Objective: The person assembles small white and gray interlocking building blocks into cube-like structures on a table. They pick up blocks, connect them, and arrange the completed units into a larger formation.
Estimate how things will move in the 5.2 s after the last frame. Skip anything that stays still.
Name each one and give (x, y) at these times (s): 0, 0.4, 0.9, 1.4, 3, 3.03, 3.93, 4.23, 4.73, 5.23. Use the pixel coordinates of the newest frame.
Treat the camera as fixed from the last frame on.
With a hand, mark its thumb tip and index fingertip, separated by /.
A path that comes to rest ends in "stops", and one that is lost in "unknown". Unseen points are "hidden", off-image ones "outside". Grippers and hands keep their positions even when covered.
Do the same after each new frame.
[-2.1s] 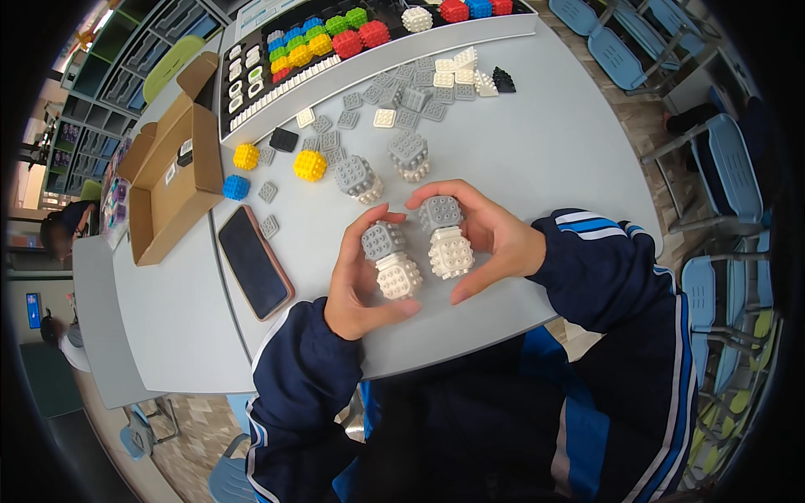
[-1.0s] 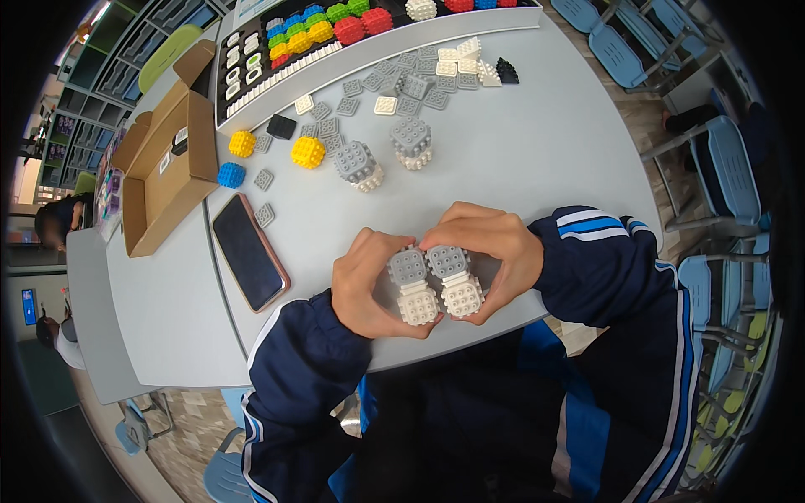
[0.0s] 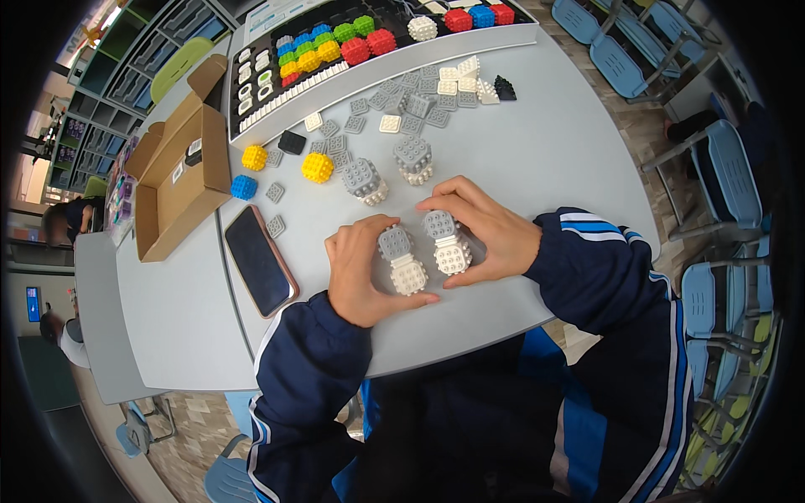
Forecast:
gray and white block unit: (447, 241) (450, 264) (450, 264) (450, 264) (450, 264) (450, 264) (434, 243) stops
gray and white block unit: (365, 181) (365, 181) (365, 181) (385, 191) (386, 203) (386, 204) (388, 202) (390, 202) (389, 208) (377, 210)
gray and white block unit: (414, 160) (414, 160) (414, 160) (419, 175) (422, 185) (423, 186) (422, 197) stops
left hand: (429, 302)/(397, 221) (426, 312)/(395, 227) (371, 197)/(335, 168) (377, 182)/(363, 172) (377, 214)/(352, 166) (374, 210)/(346, 166) (410, 262)/(396, 203) (412, 262)/(399, 205) (412, 267)/(398, 210) (416, 267)/(385, 214)
right hand: (452, 285)/(419, 206) (460, 289)/(423, 198) (424, 176)/(410, 119) (418, 167)/(410, 143) (433, 224)/(406, 150) (433, 224)/(405, 149) (466, 260)/(430, 198) (464, 254)/(431, 197) (454, 265)/(431, 204) (456, 260)/(442, 199)

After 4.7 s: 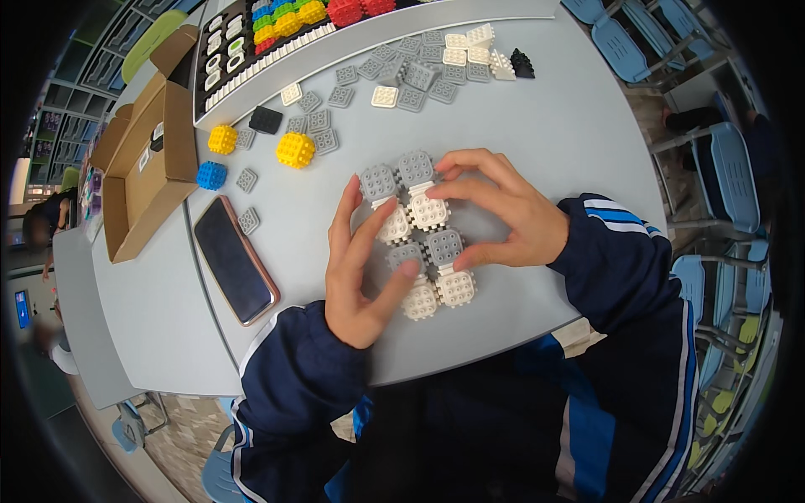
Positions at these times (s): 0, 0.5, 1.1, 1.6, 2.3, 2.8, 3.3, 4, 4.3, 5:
gray and white block unit: (413, 282) (419, 277) (409, 261) (395, 251) (391, 247) (395, 244) (386, 221) (407, 220) (429, 240) (451, 266)
gray and white block unit: (450, 269) (456, 265) (450, 269) (450, 258) (450, 223) (433, 237) (427, 218) (447, 182) (478, 161) (490, 156)
gray and white block unit: (385, 201) (370, 204) (357, 234) (349, 238) (344, 238) (349, 238) (352, 237) (369, 238) (400, 250) (426, 272)
gray and white block unit: (423, 190) (429, 186) (421, 181) (427, 178) (475, 179) (453, 193) (453, 184) (475, 153) (506, 145) (516, 135)
left hand: (410, 267)/(394, 202) (414, 266)/(378, 205) (402, 253)/(354, 254) (385, 245)/(347, 266) (383, 235)/(338, 213) (390, 235)/(346, 200) (391, 268)/(342, 183) (407, 265)/(372, 190) (431, 278)/(409, 200) (457, 317)/(426, 216)
right hand: (458, 266)/(434, 195) (460, 260)/(448, 190) (460, 279)/(436, 205) (462, 254)/(466, 188) (459, 213)/(483, 182) (448, 268)/(454, 189) (461, 251)/(453, 179) (466, 223)/(442, 192) (496, 197)/(476, 165) (445, 146)/(431, 100)

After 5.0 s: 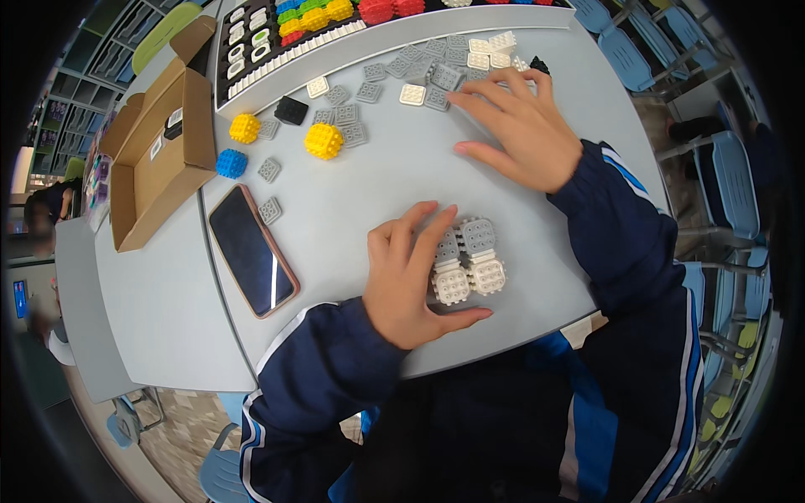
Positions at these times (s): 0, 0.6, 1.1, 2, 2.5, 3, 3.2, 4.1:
gray and white block unit: (449, 267) (446, 269) (442, 272) (431, 280) (435, 282) (441, 284) (440, 279) (434, 272)
flat gray square plate: (436, 99) (444, 160) (451, 182) (464, 226) (462, 232) (466, 234) (469, 228) (470, 228)
left hand: (476, 312)/(453, 211) (470, 304)/(457, 225) (459, 302)/(450, 230) (449, 307)/(444, 239) (452, 310)/(447, 222) (456, 312)/(455, 224) (454, 310)/(452, 215) (439, 311)/(410, 201)
right hand: (469, 146)/(458, 101) (468, 181)/(456, 170) (466, 223)/(440, 208) (482, 228)/(470, 222) (480, 248)/(457, 227) (488, 246)/(463, 230) (493, 200)/(480, 179) (458, 145)/(459, 140)

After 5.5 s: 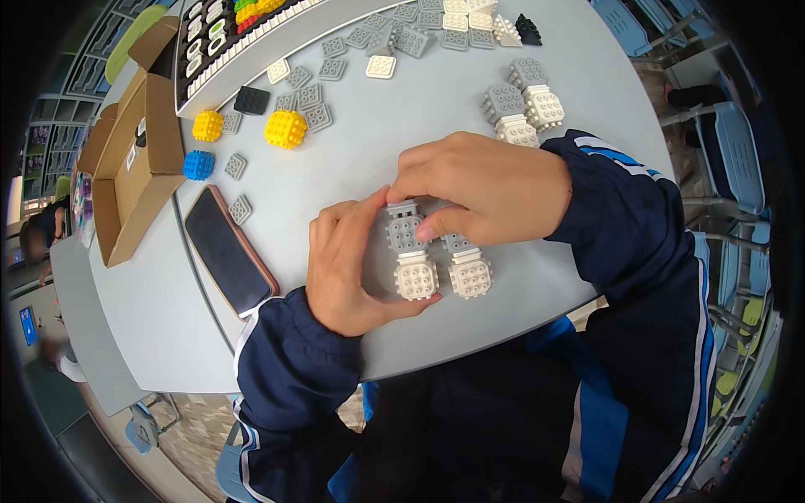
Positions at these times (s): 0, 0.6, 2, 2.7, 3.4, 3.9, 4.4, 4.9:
gray triangular block: (411, 41) (411, 41) (415, 63) (408, 174) (394, 186) stops
left hand: (421, 290)/(388, 192) (419, 292)/(382, 188) (409, 284)/(393, 192) (405, 278)/(382, 186) (415, 282)/(374, 183) (416, 286)/(374, 181) (417, 289)/(377, 183) (414, 289)/(379, 188)
right hand: (426, 231)/(402, 202) (430, 244)/(406, 204) (415, 70)/(410, 66) (389, 144)/(420, 139) (392, 168)/(406, 163) stops

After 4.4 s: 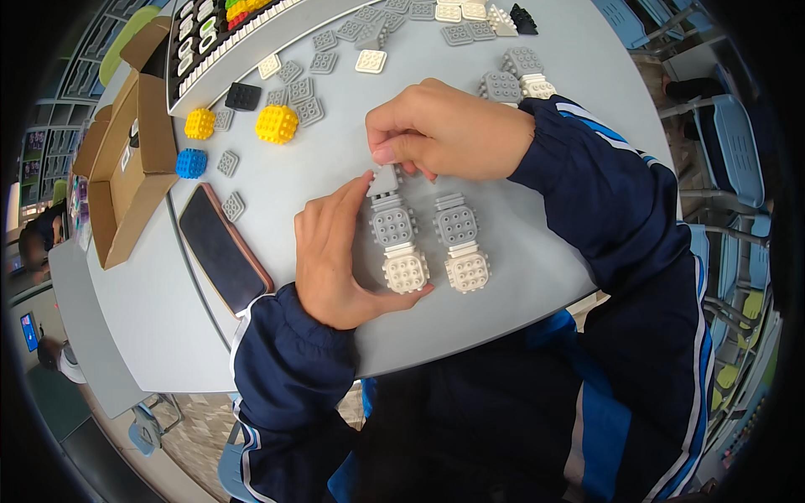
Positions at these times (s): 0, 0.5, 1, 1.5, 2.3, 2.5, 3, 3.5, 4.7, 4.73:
gray and white block unit: (462, 249) (462, 249) (462, 249) (462, 249) (462, 249) (462, 249) (454, 252) (440, 240) (434, 238) (433, 236)
gray and white block unit: (400, 250) (401, 249) (387, 238) (392, 239) (371, 215) stops
flat gray square plate: (450, 201) (450, 201) (450, 201) (450, 201) (450, 201) (450, 201) (437, 203) (424, 194) (412, 193) (411, 191)
flat gray square plate: (386, 202) (388, 202) (370, 193) (372, 197) (362, 190) stops
gray triangular block: (385, 181) (390, 181) (363, 182) (361, 177) (359, 168) stops
gray triangular block: (371, 36) (371, 36) (371, 36) (371, 36) (390, 44) (395, 42) (410, 37) (417, 171) (408, 173) (407, 171)
left hand: (413, 283)/(370, 176) (410, 283)/(372, 181) (404, 271)/(350, 178) (404, 274)/(361, 178) (438, 310)/(377, 194) (467, 309)/(443, 221) (446, 291)/(440, 220) (431, 285)/(428, 215) (432, 284)/(397, 217) (429, 284)/(395, 220)
right hand: (380, 155)/(398, 162) (385, 155)/(401, 158) (430, 251)/(366, 176) (427, 250)/(384, 191) (416, 54)/(399, 39) (397, 59)/(377, 40) (413, 46)/(402, 32) (435, 161)/(420, 155) (463, 269)/(394, 176) (462, 268)/(394, 175)

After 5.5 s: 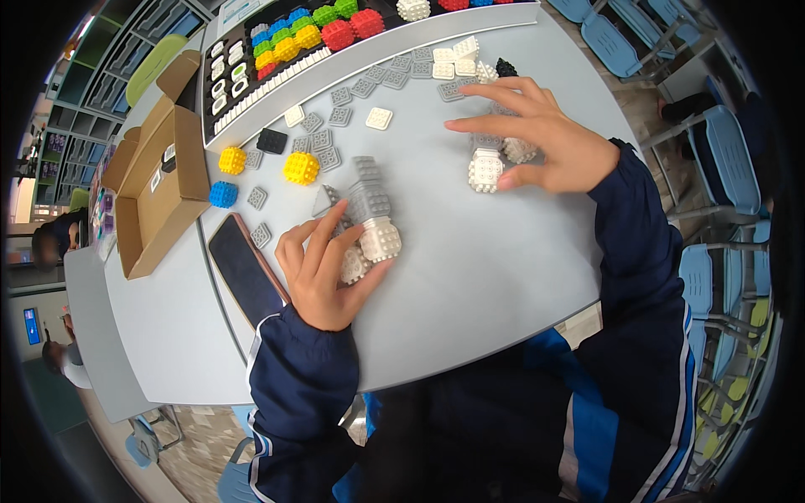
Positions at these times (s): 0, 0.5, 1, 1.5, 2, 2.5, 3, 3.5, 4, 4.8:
gray and white block unit: (374, 221) (386, 223) (377, 227) (356, 228) stops
gray and white block unit: (487, 156) (468, 159) (451, 166) (466, 164) (480, 203) (470, 256) (478, 278) stops
gray and white block unit: (346, 249) (347, 237) (342, 238) (328, 248) stops
gray and white block unit: (517, 141) (501, 157) (486, 173) (470, 205) (465, 248) (443, 282) (443, 274) (443, 278) (442, 278) (444, 286)
flat gray square plate: (367, 184) (378, 186) (361, 191) (342, 196) stops
gray triangular block: (365, 169) (374, 171) (358, 178) (338, 181) stops
flat white square plate: (443, 70) (443, 70) (443, 70) (443, 70) (443, 70) (443, 70) (442, 75) (397, 198) (400, 212) (400, 212)
flat white square plate: (464, 68) (464, 68) (464, 68) (464, 68) (464, 68) (464, 68) (426, 118) (386, 175) (447, 202) (439, 245)
left hand: (375, 265)/(356, 230) (389, 264)/(374, 228) (379, 265)/(391, 228) (393, 290)/(404, 257) (485, 313)/(507, 289) (458, 334)/(488, 324) (466, 319)/(500, 299) (469, 330)/(502, 317) (458, 317)/(465, 274) (468, 331)/(423, 226)
right hand: (501, 185)/(454, 128) (484, 165)/(461, 119) (507, 183)/(446, 164) (452, 237)/(459, 146) (473, 224)/(459, 192) (478, 253)/(447, 214) (445, 80)/(444, 72) (417, 204)/(400, 194) (478, 203)/(453, 209) (455, 248)/(437, 232)

